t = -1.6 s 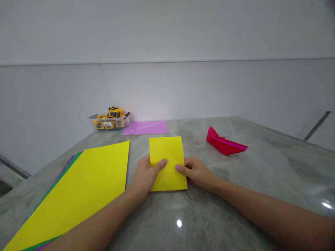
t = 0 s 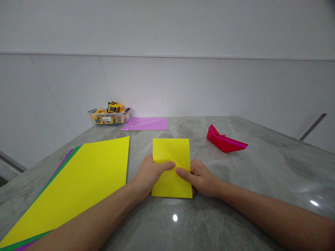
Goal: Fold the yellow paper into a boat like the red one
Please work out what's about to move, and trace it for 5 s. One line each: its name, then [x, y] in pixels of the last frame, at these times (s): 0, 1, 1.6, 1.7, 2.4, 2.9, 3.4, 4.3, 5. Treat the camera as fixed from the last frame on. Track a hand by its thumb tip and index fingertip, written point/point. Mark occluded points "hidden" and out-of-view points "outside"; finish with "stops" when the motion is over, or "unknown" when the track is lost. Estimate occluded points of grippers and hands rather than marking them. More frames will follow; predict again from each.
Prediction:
folded yellow paper: [172, 167] [173, 170] [172, 172] [172, 174] [172, 174] [168, 171] [169, 176] [179, 181] [172, 178]
left hand: [176, 164]/[175, 158] [177, 161]/[175, 156] [175, 158]/[175, 155] [176, 160]/[174, 155] [178, 168]/[176, 156] [169, 155]/[168, 153] [161, 145]/[162, 150] [179, 163]/[181, 166] [171, 155]/[172, 158]
right hand: [176, 171]/[183, 187] [176, 173]/[171, 180] [176, 175]/[168, 176] [176, 176]/[168, 175] [175, 174]/[168, 176] [171, 173]/[165, 180] [172, 177]/[166, 184] [178, 170]/[171, 165] [175, 179]/[167, 174]

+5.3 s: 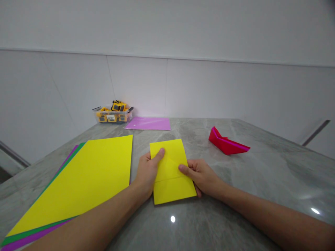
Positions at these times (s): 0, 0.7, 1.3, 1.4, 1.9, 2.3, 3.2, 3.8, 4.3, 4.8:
folded yellow paper: [171, 171] [180, 155] [173, 162] [173, 162] [174, 163] [174, 164] [173, 164] [173, 163] [174, 164] [178, 172]
left hand: [168, 150]/[168, 154] [173, 153]/[177, 157] [177, 163]/[162, 150] [178, 164]/[164, 150] [175, 158]/[168, 152] [174, 158]/[168, 152] [174, 157]/[167, 152] [174, 157]/[167, 151] [174, 157]/[168, 151] [182, 167]/[180, 159]
right hand: [177, 167]/[177, 178] [184, 158]/[180, 164] [177, 172]/[181, 180] [178, 172]/[180, 180] [184, 175]/[172, 172] [184, 177]/[175, 177] [186, 179]/[175, 176] [186, 179]/[174, 173] [185, 178]/[172, 172] [185, 172]/[176, 170]

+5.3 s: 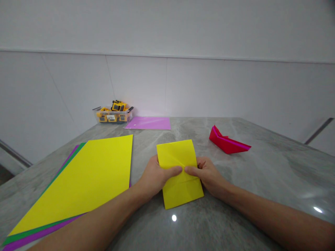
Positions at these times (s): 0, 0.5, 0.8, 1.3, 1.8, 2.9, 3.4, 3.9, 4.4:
folded yellow paper: [179, 174] [183, 181] [183, 181] [185, 182] [185, 183] [183, 186] [183, 185] [176, 181] [174, 181]
left hand: [184, 169]/[182, 159] [187, 174]/[186, 163] [188, 175]/[187, 165] [187, 176]/[188, 165] [189, 176]/[191, 166] [181, 173]/[186, 165] [178, 158]/[179, 162] [162, 145]/[169, 162] [160, 145]/[166, 159]
right hand: [184, 171]/[178, 170] [186, 177]/[176, 170] [186, 176]/[176, 167] [185, 176]/[177, 168] [183, 175]/[177, 167] [181, 177]/[173, 170] [183, 176]/[175, 171] [182, 180]/[173, 179] [184, 182]/[173, 181]

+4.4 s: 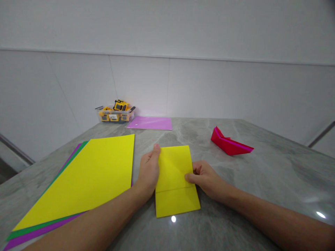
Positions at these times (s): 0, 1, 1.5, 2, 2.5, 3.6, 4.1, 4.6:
folded yellow paper: [175, 181] [172, 174] [172, 174] [180, 158] [176, 183] [184, 183] stops
left hand: [162, 145]/[168, 158] [153, 140]/[163, 154] [155, 140]/[163, 155] [153, 140]/[169, 153] [173, 169]/[177, 172] [176, 213]/[188, 179] [180, 213]/[191, 179] [188, 211]/[184, 154]
right hand: [186, 182]/[174, 181] [188, 182]/[171, 177] [188, 185]/[171, 179] [187, 165]/[180, 166] [186, 179]/[167, 174] [185, 172]/[192, 182] [181, 169]/[185, 179] [179, 169]/[185, 180]

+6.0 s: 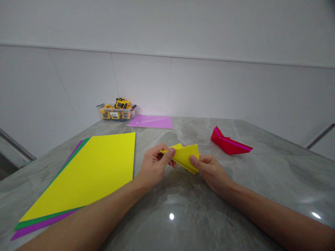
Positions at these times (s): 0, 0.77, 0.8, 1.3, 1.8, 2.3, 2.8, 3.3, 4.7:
folded yellow paper: [185, 156] [189, 154] [190, 153] [190, 149] [191, 152] [191, 153] [194, 150] stops
left hand: [176, 149]/[172, 161] [172, 151]/[180, 158] [172, 151]/[180, 155] [180, 155]/[181, 146] [179, 156]/[182, 148] [181, 159]/[183, 148] [181, 159]/[181, 147] [176, 149]/[183, 149] [184, 158]/[184, 148]
right hand: [190, 157]/[185, 167] [192, 159]/[188, 164] [192, 159]/[189, 163] [191, 159]/[190, 164] [193, 159]/[189, 161] [195, 158]/[192, 162] [195, 157]/[193, 161] [194, 157]/[191, 161] [196, 155]/[193, 157]

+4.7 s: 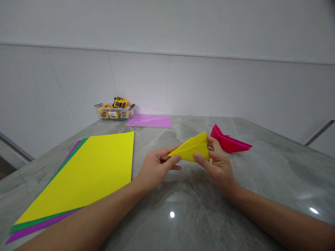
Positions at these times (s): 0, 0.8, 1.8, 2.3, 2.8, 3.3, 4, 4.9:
folded yellow paper: [194, 149] [193, 150] [190, 140] [189, 149] [186, 151] [183, 158] [180, 161] [179, 161]
left hand: [183, 157]/[183, 147] [184, 157]/[185, 149] [179, 151]/[181, 147] [188, 163]/[191, 174] [184, 157]/[182, 180] [183, 159]/[175, 181] [184, 161]/[179, 178] [181, 155]/[182, 161]
right hand: [195, 154]/[192, 156] [194, 154]/[190, 156] [197, 147]/[191, 144] [186, 157]/[185, 158] [182, 162]/[181, 161] [181, 170]/[179, 171] [182, 170]/[174, 175] [181, 176]/[178, 186]

